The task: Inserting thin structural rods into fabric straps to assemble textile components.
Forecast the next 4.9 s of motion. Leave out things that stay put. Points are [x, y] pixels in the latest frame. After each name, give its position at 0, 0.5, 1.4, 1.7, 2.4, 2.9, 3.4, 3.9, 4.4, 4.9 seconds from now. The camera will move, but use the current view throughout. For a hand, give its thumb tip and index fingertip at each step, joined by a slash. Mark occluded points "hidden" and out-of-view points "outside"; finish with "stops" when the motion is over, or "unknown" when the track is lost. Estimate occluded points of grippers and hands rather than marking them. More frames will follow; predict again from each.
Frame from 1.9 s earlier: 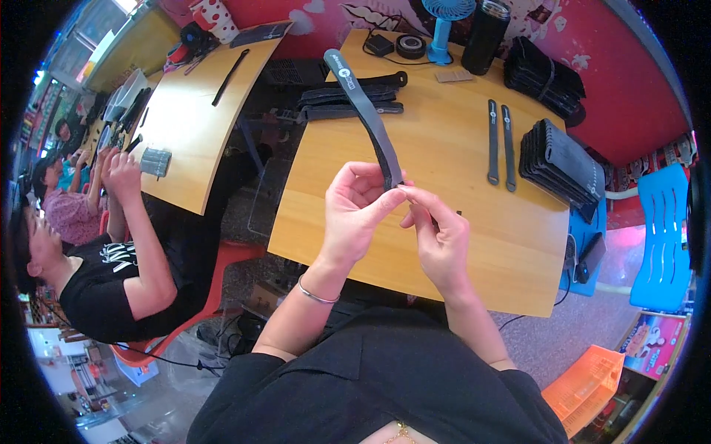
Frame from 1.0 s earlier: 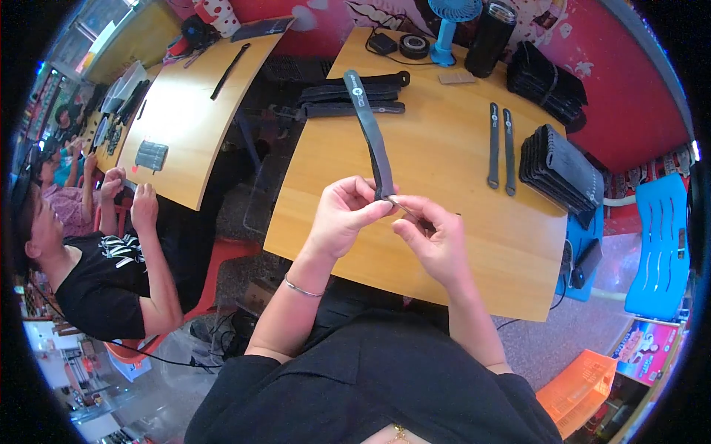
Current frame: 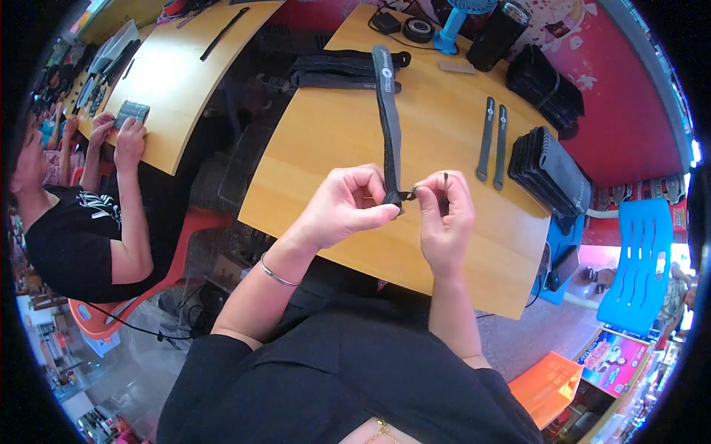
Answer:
bunch of gray fabric straps with logo: [390, 124] [399, 147] [397, 196] [401, 206] [305, 200] [306, 171] [321, 163] [336, 156] [353, 146] [331, 170]
gray fabric strap with logo: hidden hidden hidden [415, 219] [528, 114] [441, 136] [457, 122] [467, 126] stops
thin metal rod tool: [446, 180] [450, 203] [467, 196] [471, 194] hidden hidden hidden hidden hidden [396, 237]
left hand: [397, 207]/[380, 203] [401, 224]/[385, 221] [392, 212]/[414, 197] [383, 223]/[410, 222] [280, 214]/[319, 224] [292, 189]/[327, 188] [316, 184]/[342, 169] [332, 167]/[355, 155] [351, 159]/[371, 140] [353, 199]/[352, 159]
right hand: [416, 183]/[424, 185] [411, 211]/[411, 201] [409, 223]/[406, 220] [451, 189]/[444, 195] [591, 115]/[584, 108] [428, 179]/[440, 161] [451, 156]/[460, 138] [466, 154]/[473, 139] [388, 234]/[394, 203] [394, 242]/[394, 214]

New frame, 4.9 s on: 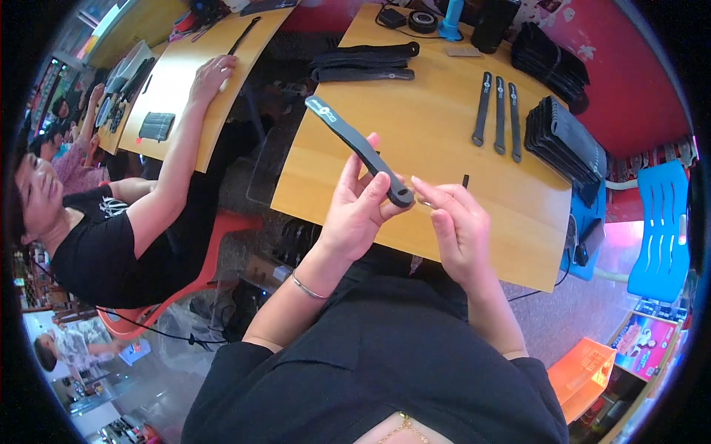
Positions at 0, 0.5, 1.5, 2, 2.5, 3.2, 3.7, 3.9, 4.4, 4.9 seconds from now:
bunch of gray fabric straps with logo: [360, 148] [348, 154] [349, 158] [360, 162] stops
thin metal rod tool: [427, 203] hidden hidden [505, 179] [503, 173] [518, 172] [514, 168] [511, 167] [504, 170] [503, 169]
left hand: [383, 171]/[378, 137] [375, 181]/[368, 147] [392, 190]/[372, 154] [403, 202]/[385, 163] stops
right hand: [425, 209]/[423, 181] [422, 219]/[413, 191] [489, 188]/[483, 183] [514, 177]/[509, 180] [499, 173]/[501, 171] [514, 178]/[515, 169] [512, 176]/[512, 166] [511, 177]/[511, 166] [502, 177]/[508, 167] [501, 178]/[507, 168]

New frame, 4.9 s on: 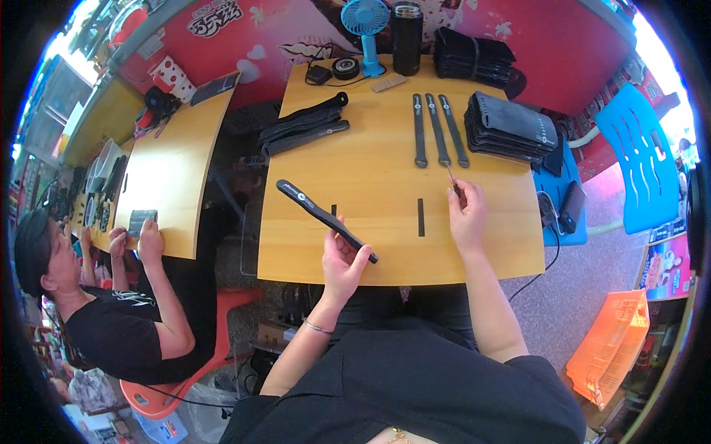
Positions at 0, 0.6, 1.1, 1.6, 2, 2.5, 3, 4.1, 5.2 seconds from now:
bunch of gray fabric straps with logo: [327, 219] [337, 215] [361, 195] [339, 189] stops
thin metal rod tool: [453, 181] [456, 181] [464, 183] [471, 184] [476, 179] hidden hidden [471, 181] [463, 189]
bundle of black fabric pieces: hidden hidden [293, 304] [293, 304] [293, 304] [310, 297] [301, 290] [304, 296] hidden
left hand: [370, 243]/[344, 215] [373, 242]/[348, 214] [381, 238]/[360, 212] [367, 256]/[346, 235] [294, 301]/[290, 302] [344, 305]/[323, 298] [317, 309]/[313, 301] [302, 327]/[298, 313] [271, 278]/[272, 273]
right hand: [454, 190]/[457, 179] [456, 187]/[458, 177] [463, 183]/[464, 171] [462, 181]/[463, 170] [468, 179]/[470, 168] [468, 184]/[472, 174] [470, 182]/[475, 171] [464, 179]/[466, 169] [457, 185]/[458, 175]

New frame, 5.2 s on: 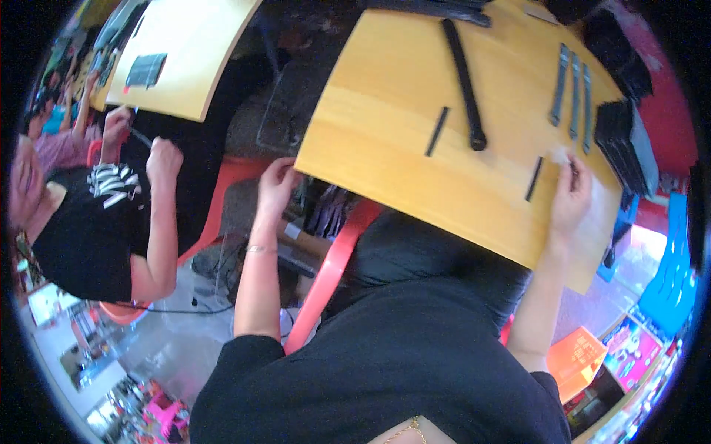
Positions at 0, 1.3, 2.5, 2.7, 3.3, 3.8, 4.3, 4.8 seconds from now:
bunch of gray fabric straps with logo: [464, 84] [479, 125] [465, 117] [472, 119] [468, 113] [466, 107] [478, 95] [491, 78]
thin metal rod tool: [573, 169] [585, 167] [531, 223] [534, 217] [525, 210] [527, 208] [518, 201] [509, 194]
left hand: [299, 165]/[300, 158] [476, 160]/[476, 126] [503, 178]/[510, 143] [503, 177]/[510, 141] [502, 170]/[509, 139] [507, 172]/[511, 138] [503, 170]/[495, 151] [503, 188]/[490, 169]
right hand: [571, 161]/[575, 152] [578, 169]/[581, 158] [535, 226]/[550, 187] [533, 222]/[548, 184] [529, 214]/[532, 183] [530, 212]/[531, 180] [516, 197]/[517, 176] [513, 197]/[511, 179]

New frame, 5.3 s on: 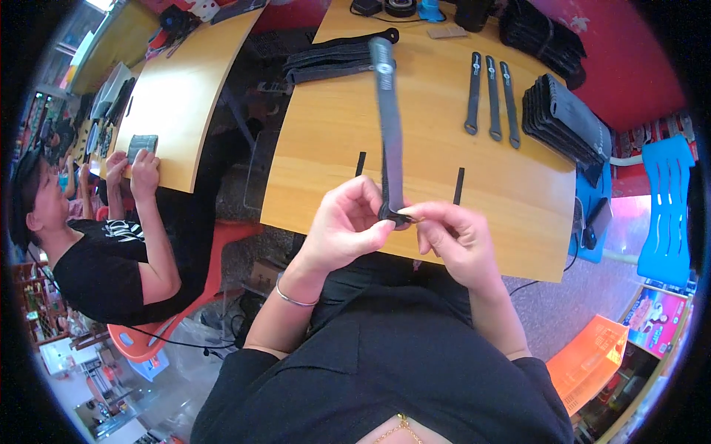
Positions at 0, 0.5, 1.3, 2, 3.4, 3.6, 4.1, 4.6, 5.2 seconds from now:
bunch of gray fabric straps with logo: [390, 131] [403, 139] [369, 171] [331, 192] [351, 125] [348, 123] [360, 158] [365, 200] [359, 147]
gray fabric strap with logo: hidden hidden hidden [587, 110] [456, 80] stops
thin metal rod tool: [412, 220] [447, 216] [412, 251] hidden hidden hidden hidden hidden [438, 241]
left hand: [395, 221]/[380, 212] [407, 219]/[397, 214] [408, 238]/[421, 200] [317, 245]/[325, 243] [360, 162]/[373, 140] [360, 163]/[372, 138] [376, 204]/[389, 172] [383, 251]/[396, 210] [386, 192]/[393, 156]
right hand: [423, 222]/[408, 207] [414, 222]/[421, 201] [405, 247]/[403, 227] [656, 109]/[646, 91] [457, 112]/[457, 99] [510, 82]/[518, 46] unknown

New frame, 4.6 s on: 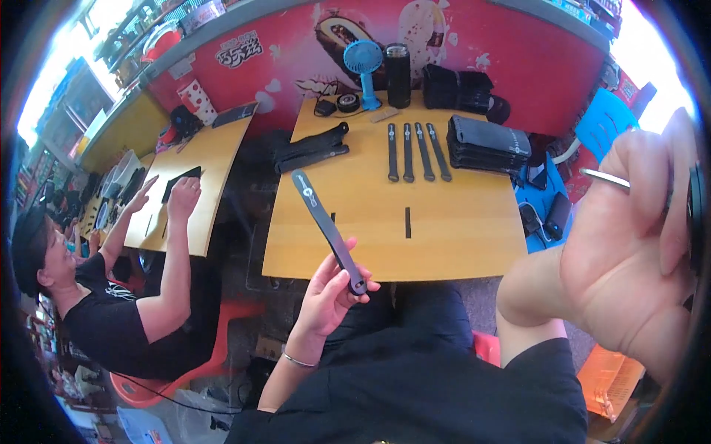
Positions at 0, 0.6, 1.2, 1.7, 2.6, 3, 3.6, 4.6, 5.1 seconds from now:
bunch of gray fabric straps with logo: [330, 231] [324, 201] [312, 194] [309, 192] [315, 189] [312, 187] [313, 189] [318, 182] [329, 177]
thin metal rod tool: [608, 179] [384, 246] [364, 225] [369, 221] [376, 222] [369, 223] [369, 225] [366, 224] [364, 231]
left hand: [347, 265]/[355, 238] [344, 225]/[349, 204] [341, 212]/[336, 194] [346, 209]/[337, 189] [351, 213]/[343, 193] [345, 207]/[340, 189] [347, 208]/[341, 192] [357, 216]/[351, 200] [357, 225]/[353, 206]

